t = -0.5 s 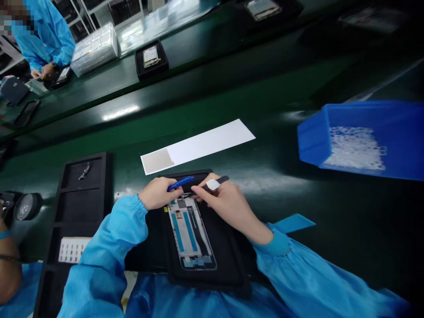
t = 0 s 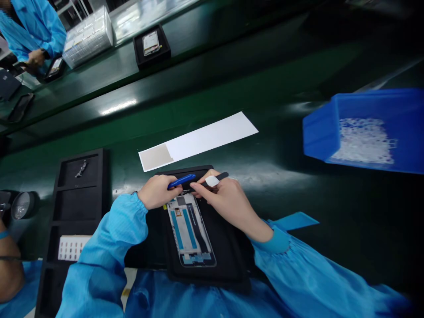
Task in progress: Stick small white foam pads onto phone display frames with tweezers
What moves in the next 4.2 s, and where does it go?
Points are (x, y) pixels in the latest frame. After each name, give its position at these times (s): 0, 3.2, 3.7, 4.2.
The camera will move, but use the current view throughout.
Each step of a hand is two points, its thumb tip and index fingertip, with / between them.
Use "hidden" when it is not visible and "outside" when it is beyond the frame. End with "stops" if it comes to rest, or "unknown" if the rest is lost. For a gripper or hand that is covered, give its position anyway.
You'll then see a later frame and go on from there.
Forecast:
blue pen-shaped tool with cream tip: (181, 181) (246, 242) (190, 270) (143, 202)
black tweezers with white wrap: (213, 181) hidden (287, 249) hidden
black tray with phone display frame: hidden outside (226, 242) (224, 244)
left hand: (180, 188)/(177, 193) (324, 282)/(264, 192) (194, 279)/(185, 236) (144, 201)/(145, 197)

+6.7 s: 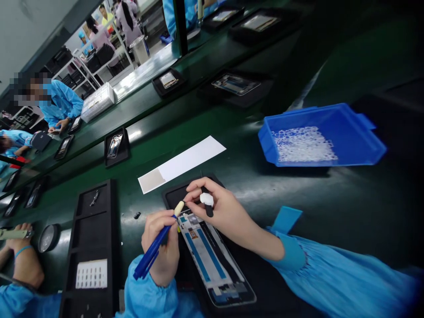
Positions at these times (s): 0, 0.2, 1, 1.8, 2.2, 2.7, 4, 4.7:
blue pen-shaped tool with cream tip: (159, 240) (153, 224) (173, 213) (189, 220) (151, 224) (203, 235) (164, 189) (186, 195)
black tweezers with white wrap: (207, 201) (209, 199) (230, 201) (216, 209) (215, 209) (220, 208) (174, 156) (213, 188)
left hand: (171, 221)/(174, 223) (166, 214)/(163, 214) (182, 214)/(175, 204) (194, 215)/(198, 212) (170, 212)/(175, 214) (188, 225)/(193, 215) (155, 189)/(166, 182) (189, 203)/(186, 209)
right hand: (187, 203)/(188, 192) (191, 204)/(192, 194) (227, 194)/(214, 188) (214, 204)/(199, 200) (211, 208)/(198, 201) (212, 200)/(198, 196) (163, 163)/(170, 164) (192, 196)/(202, 200)

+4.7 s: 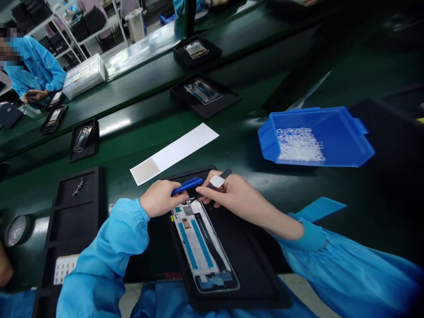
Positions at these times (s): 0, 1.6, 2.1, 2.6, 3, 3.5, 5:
blue pen-shaped tool with cream tip: (184, 187) (153, 225) (114, 191) (112, 169) (130, 208) (116, 207) (133, 197)
black tweezers with white wrap: (217, 181) (272, 197) (251, 191) (235, 186) (225, 183) (217, 200) (179, 179)
black tray with phone display frame: (212, 243) (212, 243) (159, 175) (108, 132) stops
left hand: (187, 195)/(183, 202) (167, 227)/(166, 213) (132, 190)/(131, 178) (119, 174)/(120, 174) (128, 210)/(131, 205) (135, 206)/(135, 203) (142, 198)/(143, 198)
right hand: (194, 188)/(203, 193) (237, 191)/(238, 195) unknown

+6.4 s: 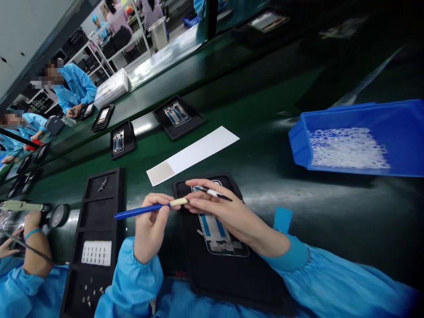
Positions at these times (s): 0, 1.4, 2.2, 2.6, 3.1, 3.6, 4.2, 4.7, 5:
blue pen-shaped tool with cream tip: (151, 208) (165, 192) (187, 188) (191, 189) (196, 190) (190, 199) (205, 211) (216, 214) (172, 172)
black tweezers with white wrap: (212, 193) (373, 142) (234, 196) (233, 197) (229, 198) (223, 196) (260, 185) (252, 164) (198, 143)
left hand: (166, 205)/(166, 205) (181, 190)/(173, 188) (200, 191)/(194, 186) (203, 192)/(199, 186) (213, 192)/(204, 187) (199, 197)/(196, 191) (192, 202)/(200, 197) (196, 208)/(208, 198) (167, 178)/(174, 169)
right hand: (190, 200)/(186, 186) (346, 139)/(346, 120) (227, 192)/(214, 183) (230, 191)/(214, 182) (228, 194)/(212, 182) (227, 195)/(210, 180) (240, 176)/(226, 167) (228, 162)/(225, 165) (183, 149)/(187, 154)

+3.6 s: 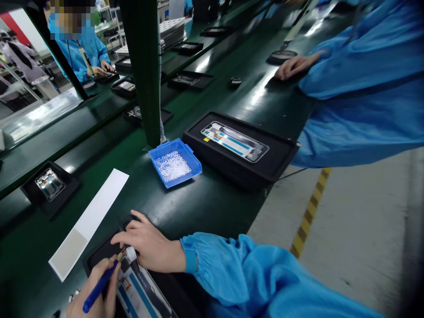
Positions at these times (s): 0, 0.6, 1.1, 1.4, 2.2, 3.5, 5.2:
blue pen-shaped tool with cream tip: (103, 282) (121, 288) (136, 275) (83, 247) (95, 248) (123, 245) outside
black tweezers with white wrap: (131, 254) (144, 231) (132, 216) (91, 207) (86, 209) (136, 233) (165, 204)
black tray with phone display frame: (139, 287) (139, 287) (139, 287) (139, 287) (139, 287) (139, 287) (100, 256)
left hand: (113, 270)/(110, 261) (105, 289)/(113, 270) (118, 282)/(125, 257) (79, 260)/(85, 241) (86, 257)/(95, 237) (121, 255)/(122, 256) (57, 304)/(63, 278)
right hand: (134, 249)/(114, 244) (129, 231)/(118, 225) (114, 224)/(118, 222) (78, 221)/(86, 222) (77, 219)/(82, 219) (122, 246)/(134, 247) (146, 202)/(138, 194)

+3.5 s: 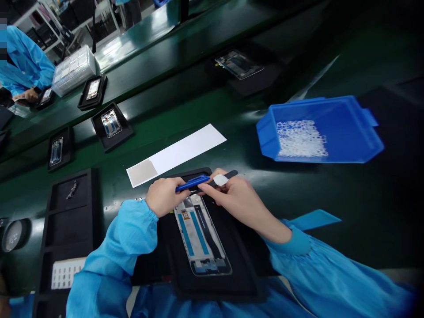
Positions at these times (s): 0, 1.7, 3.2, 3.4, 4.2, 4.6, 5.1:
blue pen-shaped tool with cream tip: (189, 185) (122, 194) hidden (121, 206) (141, 203) (139, 208) (156, 209)
black tweezers with white wrap: (221, 180) (308, 164) (221, 170) (244, 171) (211, 185) (188, 202) (195, 206)
black tray with phone display frame: (205, 237) (182, 181) hidden hidden hidden hidden hidden
black tray with phone display frame: hidden (204, 240) (194, 212) (212, 221) (197, 229) stops
left hand: (186, 191)/(184, 192) (143, 193)/(139, 181) unknown
right hand: (200, 184)/(210, 191) (284, 148)/(250, 142) (204, 168)/(207, 156) (205, 174)/(207, 161) (187, 183)/(186, 171) (166, 207)/(163, 194) (170, 207)/(169, 196)

